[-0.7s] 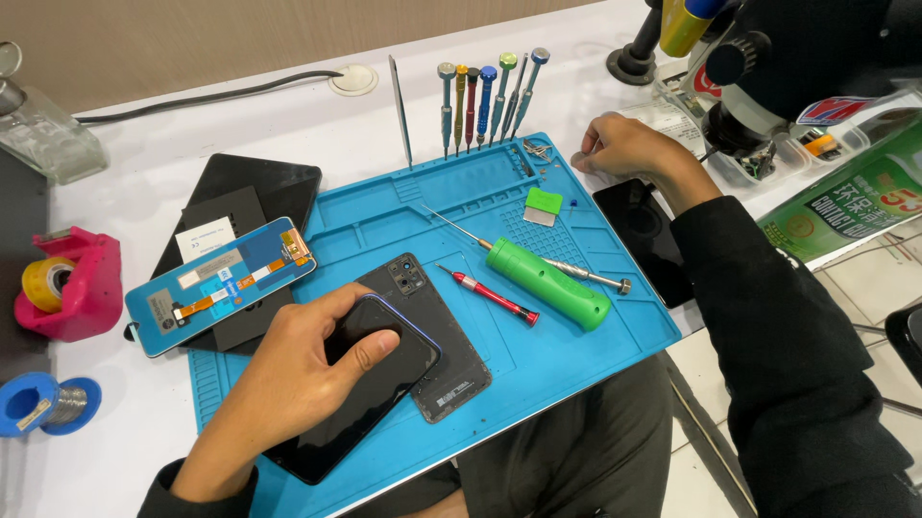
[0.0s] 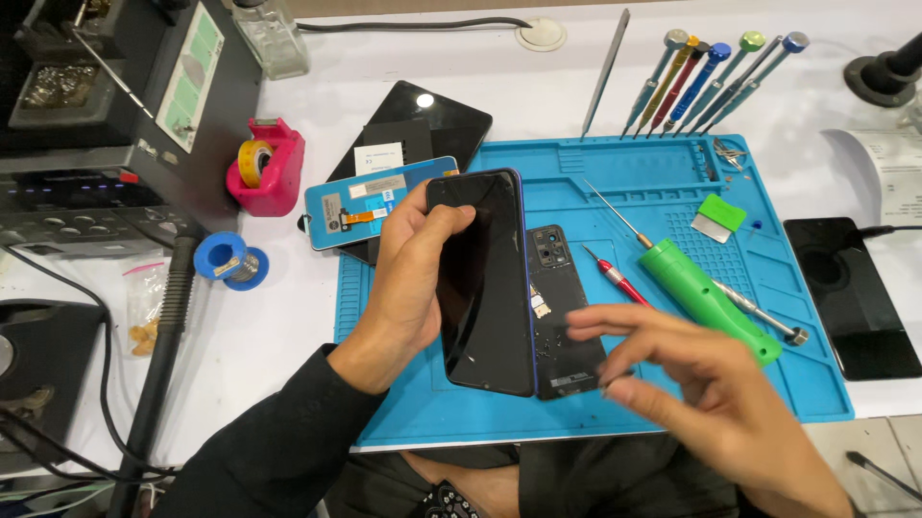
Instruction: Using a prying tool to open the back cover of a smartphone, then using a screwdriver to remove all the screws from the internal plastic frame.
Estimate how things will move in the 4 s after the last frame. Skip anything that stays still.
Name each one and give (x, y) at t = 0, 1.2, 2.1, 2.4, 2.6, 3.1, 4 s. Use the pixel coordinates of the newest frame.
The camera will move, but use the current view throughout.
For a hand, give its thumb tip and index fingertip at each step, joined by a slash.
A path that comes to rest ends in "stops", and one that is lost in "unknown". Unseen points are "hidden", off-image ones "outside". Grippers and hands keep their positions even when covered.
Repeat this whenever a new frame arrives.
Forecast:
black smartphone with blue-purple frame: (483, 281) (519, 306) (512, 295) (508, 290) (501, 289) (493, 286) (494, 276)
small thin metal prying tool: hidden (638, 278) (591, 320) (588, 318) (581, 317) (573, 318) (571, 307)
left hand: (468, 210)/(466, 208) (536, 254)/(546, 224) (526, 259)/(520, 233) (530, 265)/(518, 235) (527, 273)/(507, 242) (520, 276)/(488, 245) (521, 274)/(492, 242)
right hand: (610, 384)/(603, 398) (639, 280)/(649, 272) (586, 323)/(574, 326) (583, 321)/(575, 322) (581, 318)/(571, 317) (578, 321)/(571, 314) (568, 314)/(563, 311)

